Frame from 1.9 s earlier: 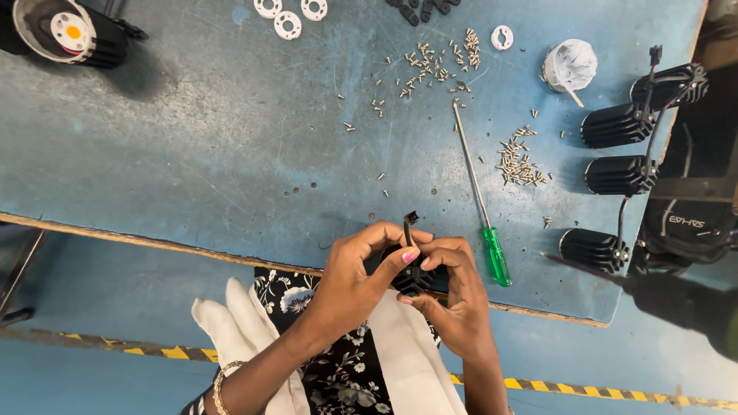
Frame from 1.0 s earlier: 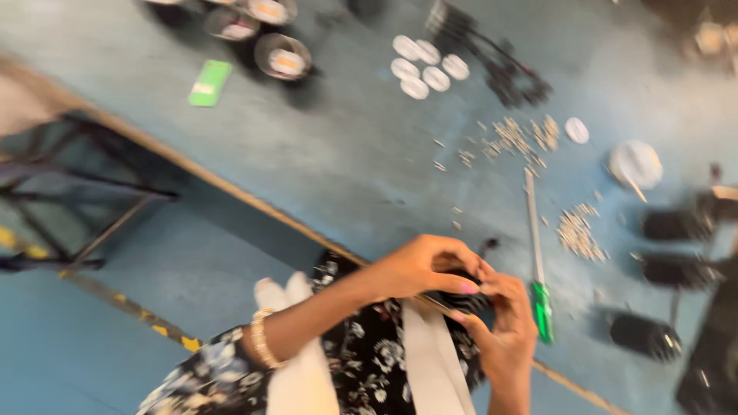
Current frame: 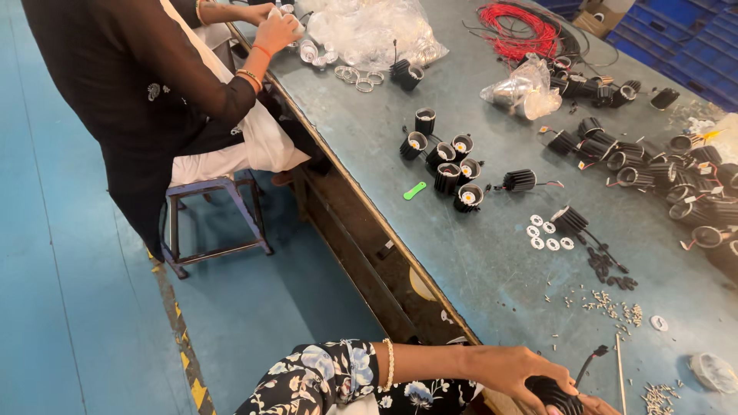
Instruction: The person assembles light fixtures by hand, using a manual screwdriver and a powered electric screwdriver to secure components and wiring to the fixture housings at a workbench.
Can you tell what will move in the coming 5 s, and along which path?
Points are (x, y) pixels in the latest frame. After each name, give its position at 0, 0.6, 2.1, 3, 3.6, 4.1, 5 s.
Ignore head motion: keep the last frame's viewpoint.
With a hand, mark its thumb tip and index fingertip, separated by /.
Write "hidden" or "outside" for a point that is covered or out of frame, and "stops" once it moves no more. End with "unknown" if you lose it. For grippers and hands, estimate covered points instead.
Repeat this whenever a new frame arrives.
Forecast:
black finned light housing with cable: (556, 395) (563, 402) (556, 398) (539, 398) (547, 401) (566, 414) (572, 409)
left hand: (545, 414)/(561, 391) outside/(569, 399) outside/(568, 397) outside/(551, 395) outside/(558, 396) outside/(582, 413) outside/(578, 397)
right hand: (552, 380)/(570, 365) (574, 382)/(594, 370) outside outside outside outside (657, 402)/(661, 395)

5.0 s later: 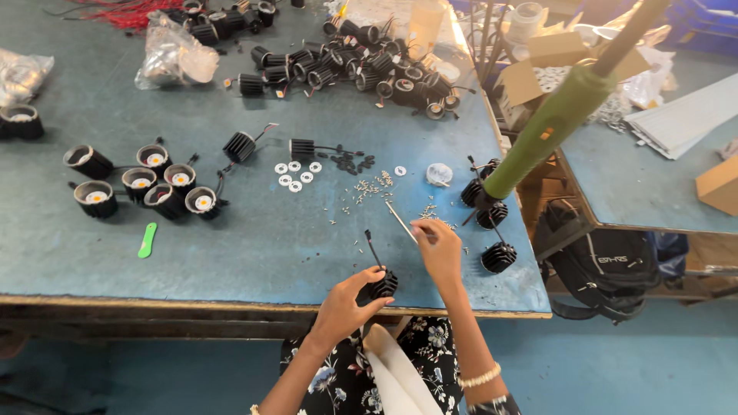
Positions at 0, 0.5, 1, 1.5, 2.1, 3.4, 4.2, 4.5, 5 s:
black finned light housing with cable: (382, 285) (379, 290) (380, 300) (376, 294) (376, 294) (376, 294) (386, 290) stops
green electric screwdriver: (544, 133) (544, 133) (544, 133) (544, 133) (524, 141) (527, 270) (466, 202) (456, 201) (436, 200)
left hand: (389, 301)/(378, 274) (391, 306)/(380, 280) (376, 310)/(372, 290) (386, 313)/(394, 306) (388, 312)/(391, 317) (419, 323)/(414, 317) (379, 290)/(393, 276) (378, 298)/(392, 278) (386, 296)/(391, 274)
right hand: (415, 228)/(414, 222) (412, 231)/(414, 228) (424, 252)/(429, 253) (392, 314)/(395, 308) (491, 134)/(507, 120) (590, 256)/(525, 226) (469, 198)/(445, 180) (456, 196)/(436, 181) (432, 192)/(416, 187)

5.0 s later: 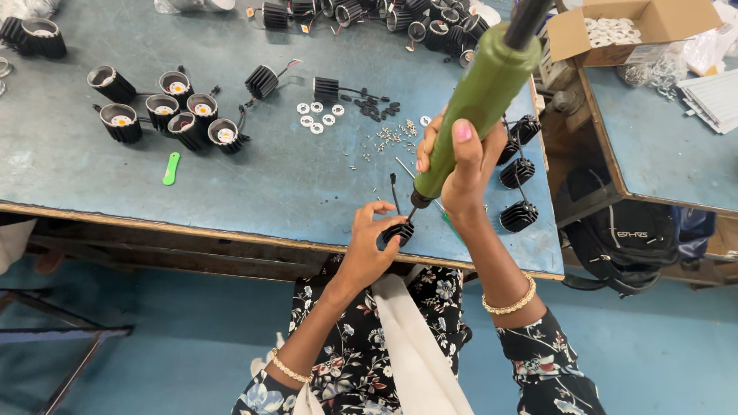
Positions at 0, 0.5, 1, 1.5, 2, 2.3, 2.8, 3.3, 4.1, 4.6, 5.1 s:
green electric screwdriver: (474, 115) (454, 107) (459, 108) (475, 109) (465, 111) (460, 112) (477, 116) (524, 91) (557, 126) (522, 128) (513, 124)
left hand: (399, 240)/(406, 219) (412, 240)/(405, 219) (409, 243)/(403, 219) (407, 248)/(402, 215) (407, 247)/(402, 215) (405, 248)/(400, 218) (408, 248)/(402, 215) (405, 239)/(401, 220) (408, 244)/(399, 216) (412, 253)/(395, 216) (411, 252)/(394, 215)
right hand: (463, 123)/(445, 122) (441, 109)/(433, 109) (447, 114)/(435, 117) (465, 115)/(445, 126) (456, 118)/(438, 129) (451, 118)/(433, 127) (476, 125)/(445, 138) (540, 92)/(494, 94) (545, 134)/(523, 119) (524, 140)/(489, 126) (508, 137)/(476, 125)

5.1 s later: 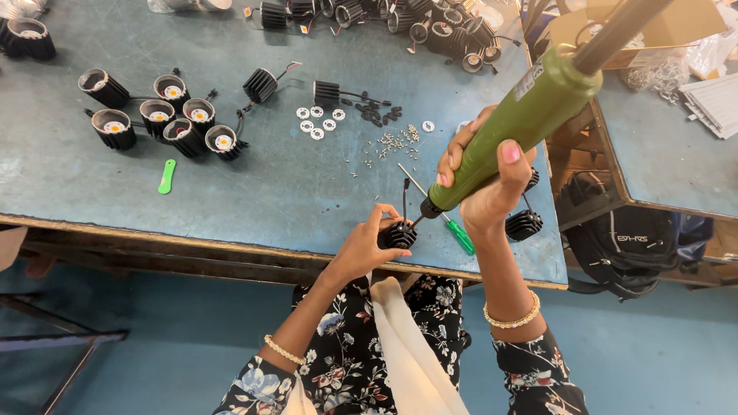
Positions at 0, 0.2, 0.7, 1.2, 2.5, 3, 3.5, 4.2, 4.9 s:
green electric screwdriver: (514, 129) (510, 126) (501, 124) (479, 112) (565, 140) (500, 151) (493, 159) (529, 158) (577, 149)
left hand: (410, 254)/(392, 217) (411, 254)/(392, 217) (410, 253)/(393, 218) (411, 254)/(401, 218) (412, 261)/(406, 226) (413, 259)/(406, 224) (413, 261)/(407, 223) (414, 261)/(406, 223) (401, 244)/(399, 228)
right hand: (510, 144)/(477, 129) (511, 144)/(477, 132) (505, 143)/(477, 128) (435, 129)/(468, 122) (481, 159)/(463, 141) (491, 152)/(470, 134) (488, 159)/(466, 140) (512, 154)/(476, 134) (546, 135)/(530, 118)

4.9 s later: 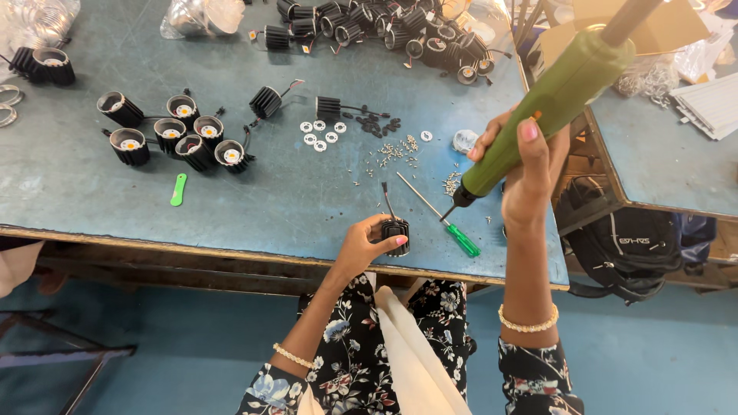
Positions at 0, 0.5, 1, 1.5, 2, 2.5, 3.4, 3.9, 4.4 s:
black finned light housing with cable: (394, 236) (387, 228) (373, 221) (150, 176) (154, 158) stops
green electric screwdriver: (542, 118) (603, 61) stops
black finned light housing with loose LED chip: hidden hidden hidden hidden hidden hidden (357, 60) (401, 204) (416, 238)
left hand: (402, 240)/(401, 226) (399, 242)/(395, 213) (383, 235)/(363, 209) (169, 177)/(135, 157) (172, 176)/(115, 151) (320, 82)/(310, 68) (365, 26)/(361, 24) (409, 166)/(405, 160) (416, 228)/(415, 170)
right hand: (531, 124)/(517, 111) (399, 236)/(416, 207) (405, 227)/(406, 200) (406, 226)/(405, 209) (407, 223)/(402, 214) (406, 217)/(400, 217) (411, 211)/(404, 211) (400, 238)/(420, 205) (417, 240)/(415, 224)

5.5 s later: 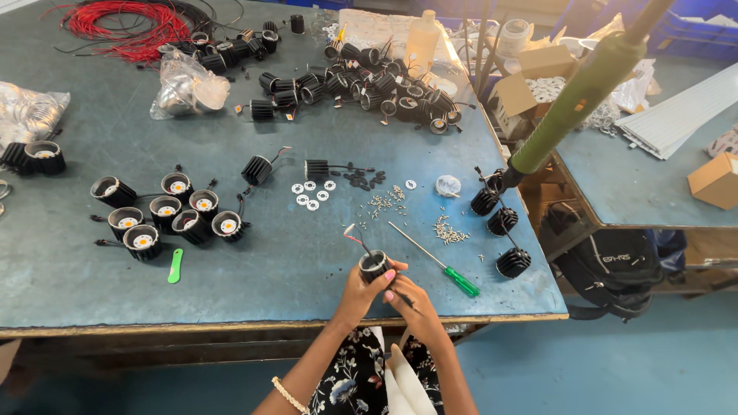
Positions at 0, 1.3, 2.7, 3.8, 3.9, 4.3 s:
black finned light housing with loose LED chip: (375, 269) (377, 285) (396, 299) stops
left hand: (391, 271)/(394, 266) (393, 303)/(393, 282) (392, 299)/(392, 290) stops
right hand: (388, 293)/(387, 296) (405, 299)/(400, 289) (399, 303)/(402, 283) (406, 296)/(406, 292) stops

